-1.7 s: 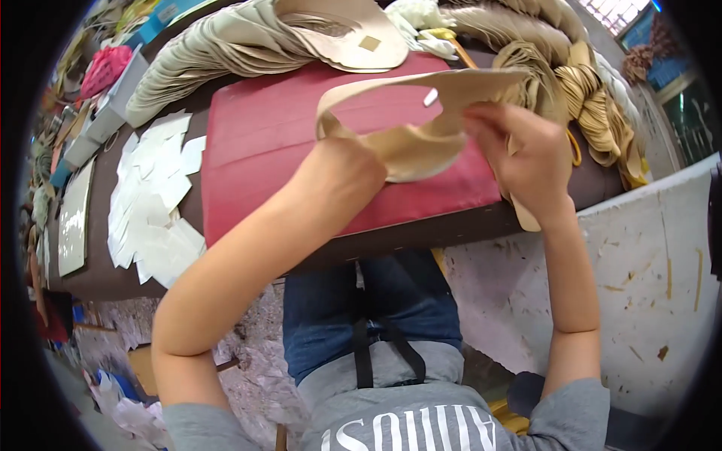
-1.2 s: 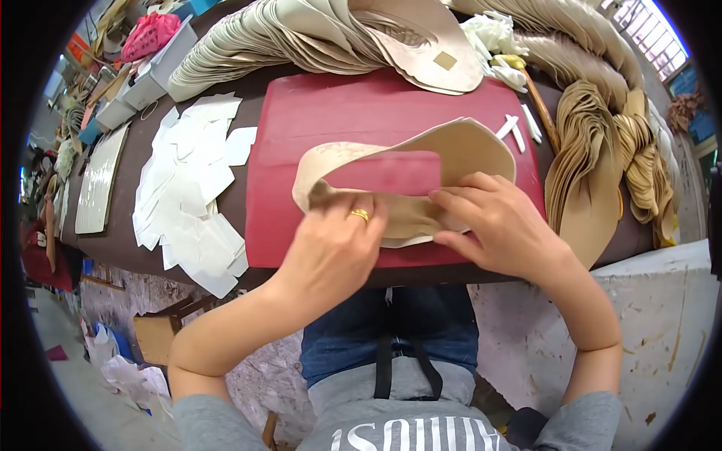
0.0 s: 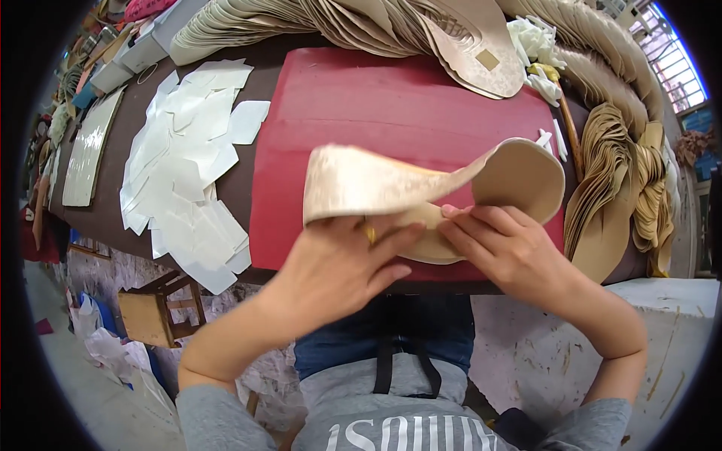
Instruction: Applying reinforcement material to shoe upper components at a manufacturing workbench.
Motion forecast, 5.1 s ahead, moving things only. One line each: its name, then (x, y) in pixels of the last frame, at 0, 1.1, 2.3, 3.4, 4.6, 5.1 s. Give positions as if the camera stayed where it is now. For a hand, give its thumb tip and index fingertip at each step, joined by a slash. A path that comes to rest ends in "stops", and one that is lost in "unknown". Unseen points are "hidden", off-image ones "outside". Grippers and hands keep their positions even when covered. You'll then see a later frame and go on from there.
beige shoe upper with tan lining: (434, 197) (433, 175) (500, 148) (541, 102) (419, 138) (408, 62)
left hand: (381, 253)/(399, 215) (396, 233)/(418, 208) (490, 239)/(515, 217) (484, 238)/(488, 223) (375, 287)/(385, 260) (428, 265)/(436, 247)
right hand: (470, 248)/(449, 223) (488, 239)/(475, 220) (524, 240)/(535, 179) (576, 225)/(560, 195) (487, 273)/(469, 246) (498, 275)/(504, 222)

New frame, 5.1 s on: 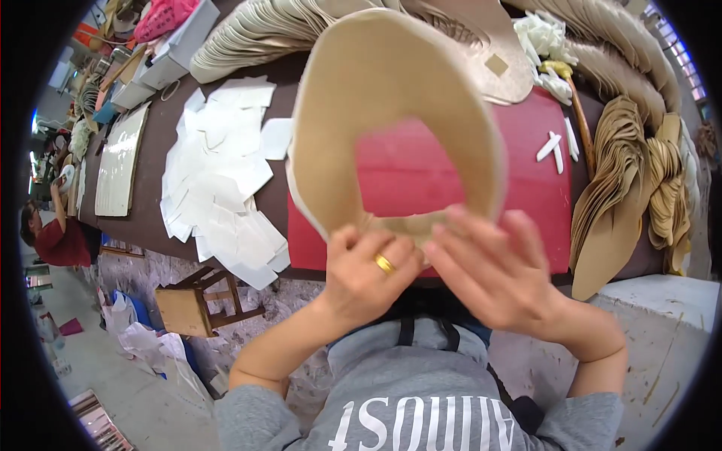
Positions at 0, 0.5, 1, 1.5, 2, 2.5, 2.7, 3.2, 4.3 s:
beige shoe upper with tan lining: (395, 124) (387, 143) (390, 173) (352, 155) (329, 155) (355, 182) (359, 192) (183, 225) (164, 268)
left hand: (413, 263)/(418, 252) (300, 232)/(336, 229) (312, 233)/(329, 251) (314, 236)/(325, 245) (319, 241)/(328, 261) (334, 243)/(356, 240) (338, 238)/(362, 228) (224, 253)/(241, 226) (223, 248)/(240, 233)
right hand: (460, 271)/(453, 239) (424, 297)/(415, 296) (419, 287)/(410, 288) (402, 300)/(393, 287) (402, 289)/(385, 278) (405, 249)/(394, 234) (401, 236)/(398, 223) (414, 229)/(394, 215) (298, 237)/(296, 233)

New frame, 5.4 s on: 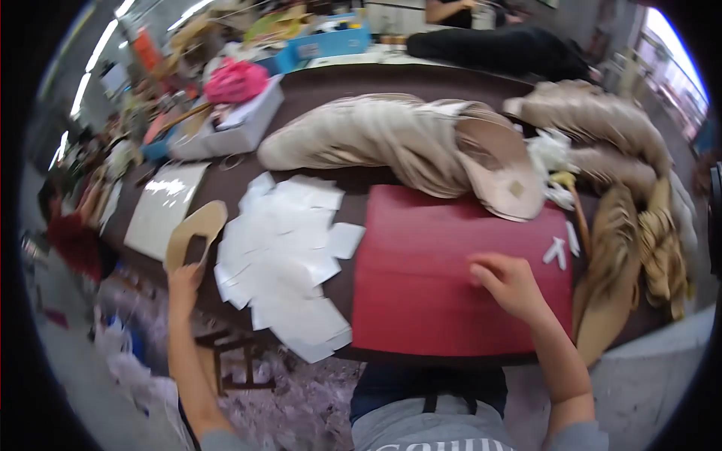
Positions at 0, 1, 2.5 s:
beige shoe upper with tan lining: (194, 235) (189, 261) (189, 261)
beige shoe upper with white backing: (499, 161) (526, 276) (477, 285)
left hand: (196, 277)/(199, 269) (399, 303)/(407, 273) (476, 342)/(476, 287)
right hand: (481, 273)/(476, 264) (565, 210)/(545, 199) (571, 321)/(577, 308)

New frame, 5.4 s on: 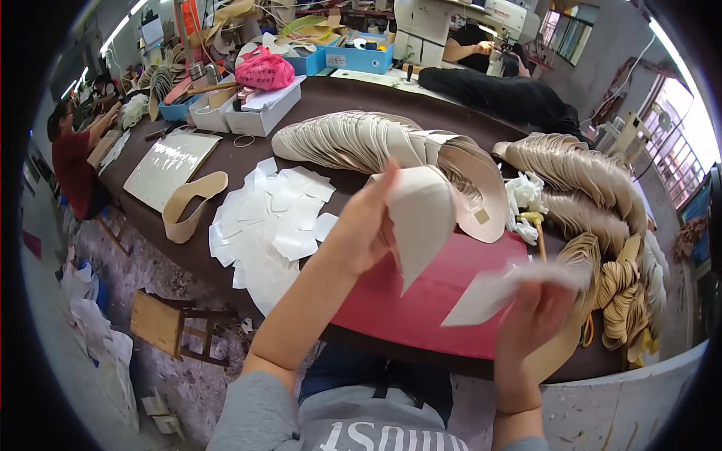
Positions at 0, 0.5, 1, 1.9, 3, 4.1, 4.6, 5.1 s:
beige shoe upper with white backing: (420, 220) (413, 231) (405, 234) (435, 238) (426, 258) (444, 246) (415, 284) (416, 252)
white winged reinforcement sheet: (513, 288) (464, 240) (458, 229) (464, 255) (430, 278) (441, 255) (446, 260) (451, 264)
left hand: (383, 170)/(409, 185) (429, 264)/(445, 241) (428, 257)/(444, 241) (465, 264)/(461, 266) (357, 267)/(359, 240) (363, 357)/(402, 340) (441, 259)/(442, 249) (417, 212)/(409, 200)
right hand: (507, 285)/(520, 271) (469, 240)/(499, 215) (467, 230)/(494, 208) (488, 232)/(486, 214) (464, 243)/(462, 246) (479, 245)/(469, 243) (474, 271)/(471, 263) (545, 241)/(539, 238)

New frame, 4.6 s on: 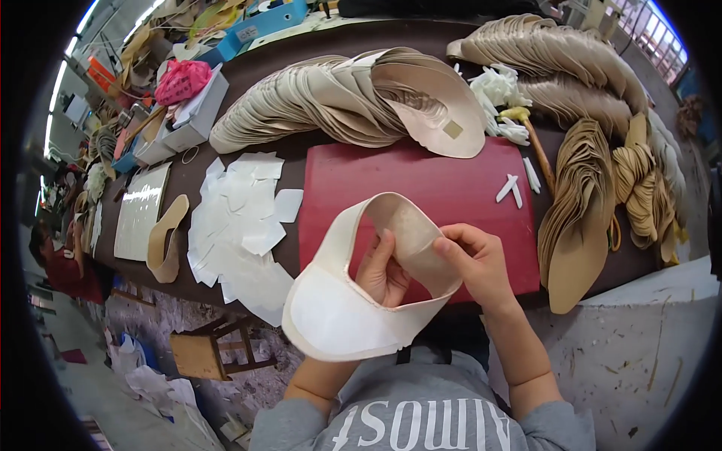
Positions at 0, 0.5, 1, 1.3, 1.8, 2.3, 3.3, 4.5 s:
beige shoe upper with white backing: (367, 282) (360, 239) (411, 216) (411, 216) (428, 211) (434, 233) (420, 241) (436, 229)
white winged reinforcement sheet: (385, 251) (397, 250) (408, 250) (408, 250) (434, 220) (435, 245) (430, 255) hidden
white foam strip: (507, 188) (507, 188) (514, 185) (520, 188) (473, 226) (427, 224) (426, 224) hidden
left hand: (390, 240)/(395, 223) (337, 195)/(327, 182) (432, 450)/(450, 449) (475, 373)/(508, 366) (396, 239)/(410, 211) (413, 245)/(427, 215) (399, 257)/(404, 236) (489, 272)/(508, 257)
right hand: (437, 247)/(431, 235) (536, 167)/(527, 164) (517, 181)/(518, 173) (517, 185)/(515, 182) (491, 221)/(491, 200) (441, 225)/(449, 209) (448, 231)/(458, 220) (571, 273)/(586, 250)

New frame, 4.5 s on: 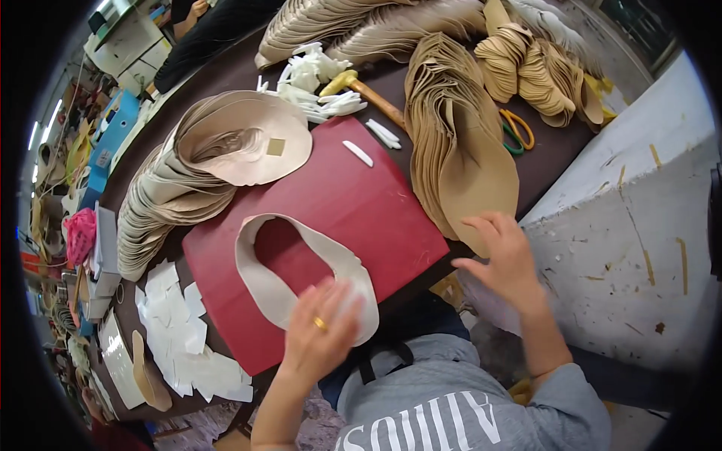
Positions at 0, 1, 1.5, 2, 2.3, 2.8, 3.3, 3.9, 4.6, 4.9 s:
beige shoe upper with white backing: (307, 276) (309, 276) (309, 276) (309, 276) (309, 276) (309, 282) (298, 283) (295, 284) (279, 246) (304, 213)
tan shoe lining: (476, 163) (323, 284) (323, 304) (322, 305) (318, 299) (317, 287) (303, 281) (301, 282) (283, 249) (315, 191)
left hand: (345, 318)/(352, 296) (269, 329)/(251, 305) (288, 338)/(271, 328) (290, 335)/(273, 328) (300, 343)/(279, 338) (346, 332)/(324, 307) (335, 319)/(313, 296) (322, 290)/(301, 272) (325, 268)/(315, 253) (321, 251)/(309, 238)
right hand: (464, 254)/(469, 218) (340, 293)/(329, 256) (332, 306)/(323, 291) (332, 306)/(322, 294) (333, 304)/(322, 294) (317, 260)/(305, 254) (295, 255)/(280, 251) (305, 247)/(295, 243) (314, 229)/(310, 225) (328, 212)/(320, 206)

